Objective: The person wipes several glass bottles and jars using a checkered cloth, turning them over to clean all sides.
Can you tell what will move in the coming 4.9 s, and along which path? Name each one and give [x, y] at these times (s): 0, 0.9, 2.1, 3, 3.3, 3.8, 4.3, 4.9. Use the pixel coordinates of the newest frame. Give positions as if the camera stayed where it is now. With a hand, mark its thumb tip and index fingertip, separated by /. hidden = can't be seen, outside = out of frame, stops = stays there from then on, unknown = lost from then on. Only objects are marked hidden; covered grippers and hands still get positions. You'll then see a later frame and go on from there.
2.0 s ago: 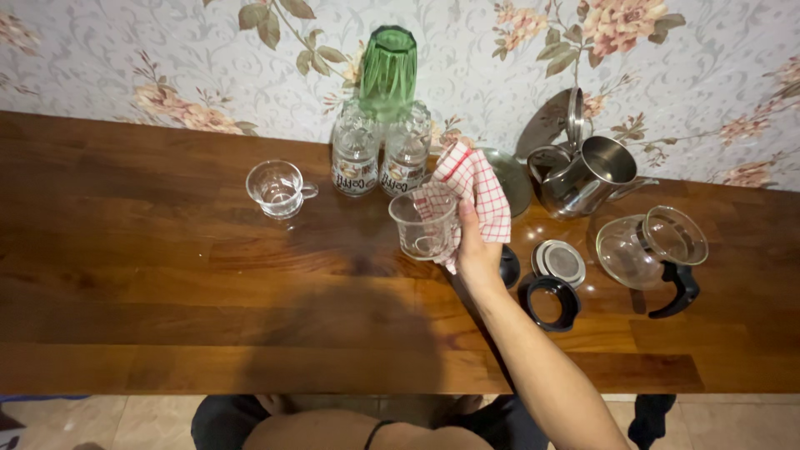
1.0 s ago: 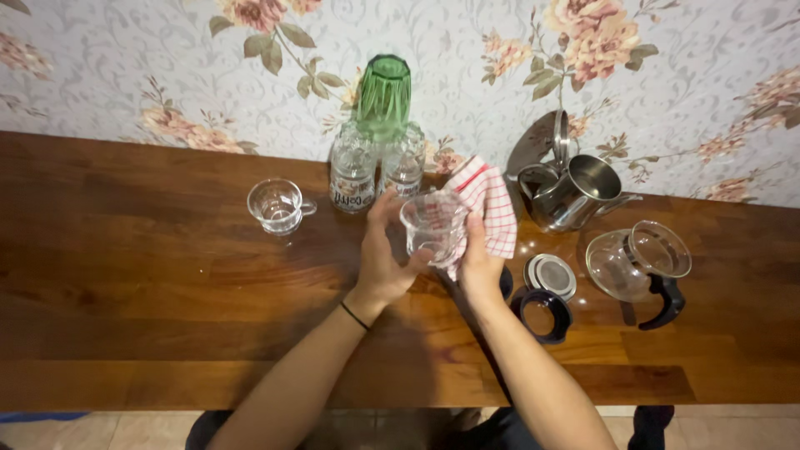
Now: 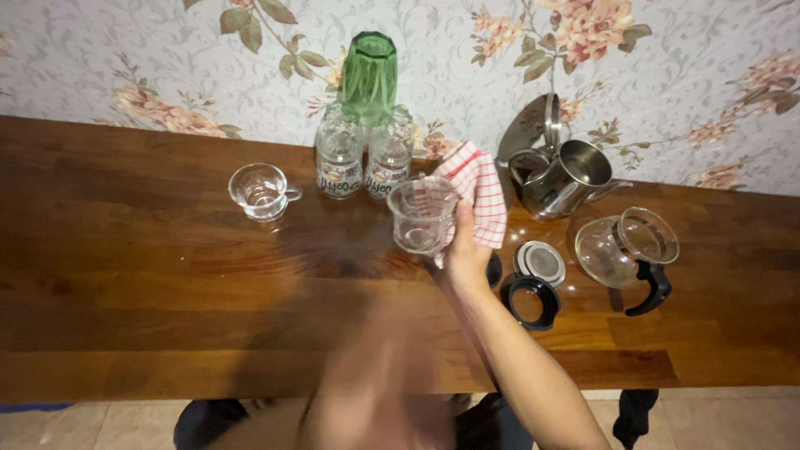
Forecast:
clear glass cup with handle: [422, 217] [373, 223] [384, 226] [372, 221] [381, 225] [370, 218] [372, 221] [412, 219]
red and white checkered cloth: [472, 194] [400, 232] [424, 218] [385, 237] [412, 221] [380, 241] [391, 233] [461, 209]
left hand: [450, 255]/[392, 177] [392, 222]/[369, 194] [396, 226]/[377, 197] [386, 212]/[367, 190] [387, 218]/[373, 196] [392, 216]/[368, 195] [378, 213]/[367, 195] [427, 248]/[386, 187]
right hand: [459, 200]/[479, 165] [393, 280]/[393, 226] [412, 247]/[421, 201] [394, 279]/[377, 239] [403, 258]/[405, 209] [386, 282]/[367, 250] [388, 272]/[382, 234] [454, 228]/[443, 207]

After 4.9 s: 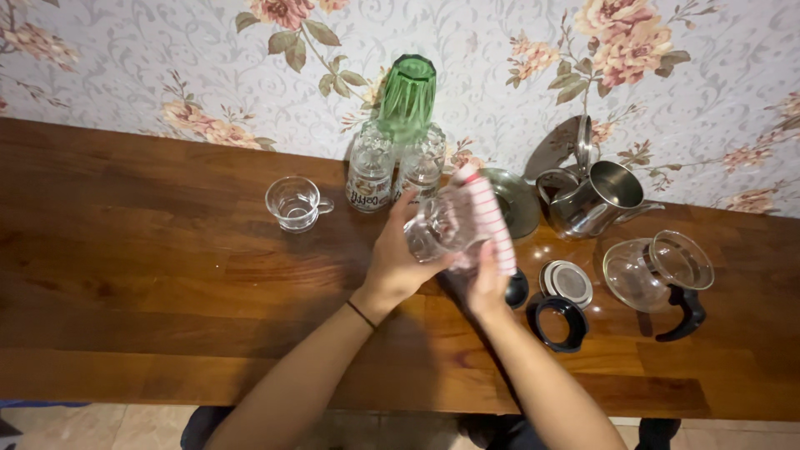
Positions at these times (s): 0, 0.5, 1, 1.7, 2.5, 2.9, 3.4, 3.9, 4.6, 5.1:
clear glass cup with handle: [438, 228] [429, 245] [422, 246] [435, 234] [423, 247] [429, 238] [433, 237] [437, 236] [434, 233] [433, 231]
red and white checkered cloth: [484, 219] [447, 227] [449, 237] [505, 232] [446, 228] [468, 248] [437, 233] [487, 221] [428, 227] [480, 218]
left hand: [451, 256]/[411, 196] [438, 268]/[434, 215] [443, 263]/[431, 212] [454, 266]/[432, 204] [447, 260]/[432, 212] [448, 262]/[428, 201] [441, 258]/[431, 208] [453, 256]/[428, 202] [445, 248]/[434, 195] [448, 255]/[424, 200]
right hand: [477, 238]/[465, 216] [453, 261]/[448, 227] [460, 270]/[448, 245] [542, 251]/[515, 213] [444, 258]/[448, 226] [499, 271]/[460, 240] [451, 281]/[438, 234] [492, 243]/[480, 207] [435, 272]/[422, 226] [485, 234]/[476, 191]

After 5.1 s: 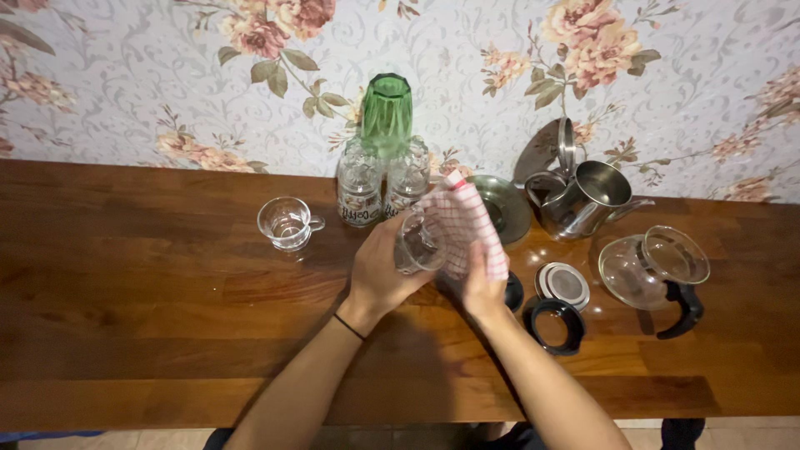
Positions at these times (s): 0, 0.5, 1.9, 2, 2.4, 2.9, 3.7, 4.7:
red and white checkered cloth: [466, 226] [467, 231] [459, 225] [423, 239] [414, 251] [413, 253] [415, 236] [415, 247]
left hand: [439, 265]/[411, 212] [440, 269]/[414, 214] [437, 263]/[408, 211] [424, 268]/[417, 220] [428, 264]/[403, 212] [425, 252]/[397, 209] [424, 260]/[415, 219] [431, 262]/[414, 214]
right hand: [471, 242]/[461, 200] [485, 246]/[465, 213] [459, 242]/[453, 216] [429, 272]/[423, 239] [429, 288]/[407, 261] [418, 289]/[408, 260] [425, 281]/[422, 233] [428, 292]/[418, 253]

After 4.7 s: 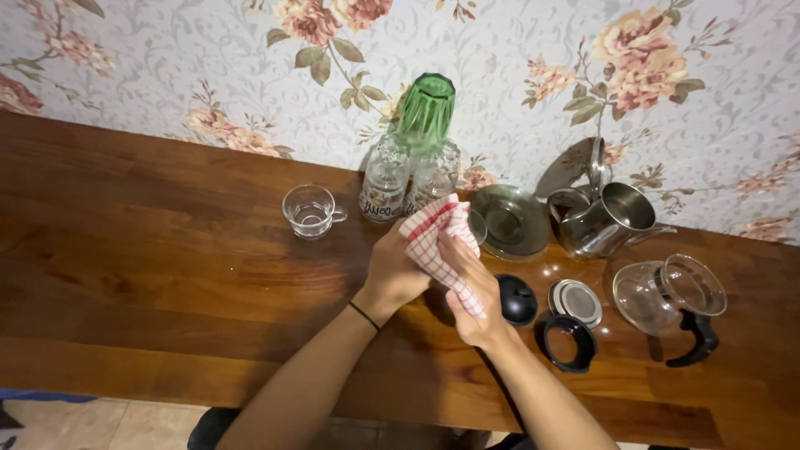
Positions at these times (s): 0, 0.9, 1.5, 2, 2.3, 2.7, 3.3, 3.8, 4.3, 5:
clear glass cup with handle: hidden hidden [439, 261] [445, 241] [444, 249] [444, 260] [429, 242] [434, 240] [444, 264] [410, 229]
red and white checkered cloth: [439, 245] [441, 251] [449, 239] [449, 261] [444, 247] [453, 236] [523, 229] [479, 265] [456, 240] [419, 257]
left hand: [452, 261]/[441, 212] [451, 259]/[443, 213] [448, 277]/[443, 224] [448, 265]/[438, 221] [449, 256]/[419, 205] [468, 282]/[449, 222] [458, 259]/[426, 206] [451, 252]/[430, 205] [461, 279]/[458, 222] [440, 234]/[414, 199]
right hand: [449, 290]/[441, 251] [464, 297]/[442, 260] [456, 271]/[455, 229] [466, 291]/[450, 261] [469, 291]/[447, 262] [498, 254]/[485, 219] [566, 257]/[545, 221] [512, 293]/[480, 250] [467, 278]/[460, 235] [412, 306]/[421, 251]

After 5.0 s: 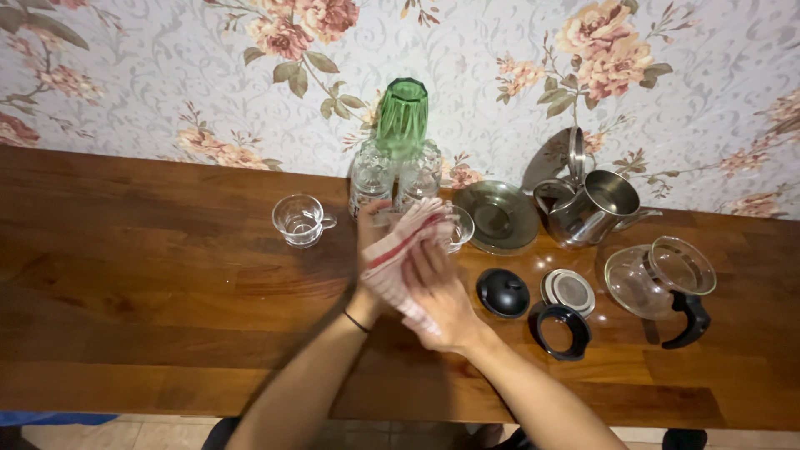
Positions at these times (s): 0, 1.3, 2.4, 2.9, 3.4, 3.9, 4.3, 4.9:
clear glass cup with handle: [394, 231] [409, 241] [426, 238] [414, 232] [446, 247] [433, 239] [431, 244] [429, 249]
red and white checkered cloth: [402, 257] [448, 226] [478, 233] [490, 230] [473, 231] [468, 236] [424, 240] [433, 238]
left hand: [423, 234]/[396, 202] [414, 233]/[396, 208] [423, 240]/[402, 210] [413, 233]/[395, 201] [411, 234]/[421, 233] [438, 260]/[427, 206] [378, 224]/[417, 207] [392, 231]/[423, 226]
right hand: [399, 307]/[404, 252] [444, 259]/[435, 230] [463, 235]/[470, 205] [504, 247]/[503, 217] [449, 263]/[471, 209] [442, 262]/[463, 208] [411, 283]/[418, 242] [415, 280]/[423, 237]

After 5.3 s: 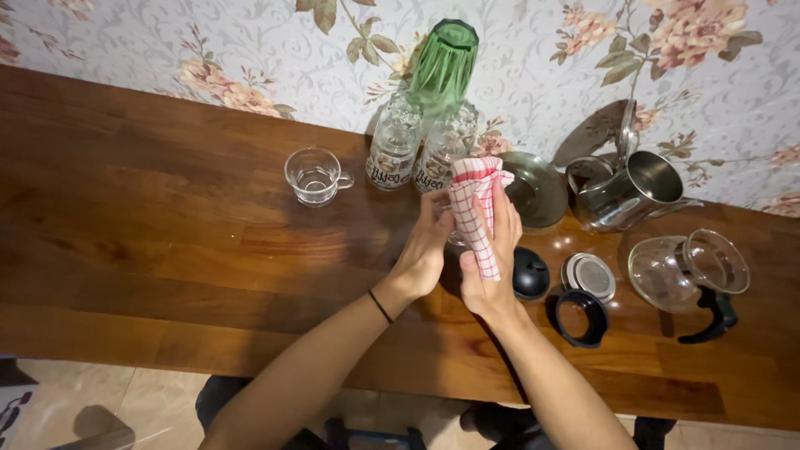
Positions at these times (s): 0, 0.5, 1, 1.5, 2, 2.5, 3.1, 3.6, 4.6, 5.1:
clear glass cup with handle: [455, 222] [451, 220] [447, 218] [456, 212] [440, 201] [440, 213] [432, 220] [429, 213] [429, 209] [461, 201]
red and white checkered cloth: [475, 209] [455, 215] [490, 227] [498, 227] [488, 221] [489, 220] [489, 224] [480, 224] [461, 204] [505, 213]
left hand: [447, 210]/[456, 195] [413, 194]/[424, 177] [409, 202]/[422, 179] [451, 212]/[443, 181] [460, 216]/[421, 155] [458, 225]/[441, 179] [437, 215]/[429, 179] [427, 210]/[419, 174] [417, 207]/[422, 170] [478, 207]/[457, 167]
right hand: [464, 257]/[470, 197] [451, 265]/[445, 214] [451, 250]/[500, 194] [446, 250]/[509, 189] [472, 244]/[486, 192] [484, 253]/[496, 194] [479, 247]/[479, 203] [471, 258]/[474, 197] [453, 238]/[451, 198] [484, 237]/[493, 190]

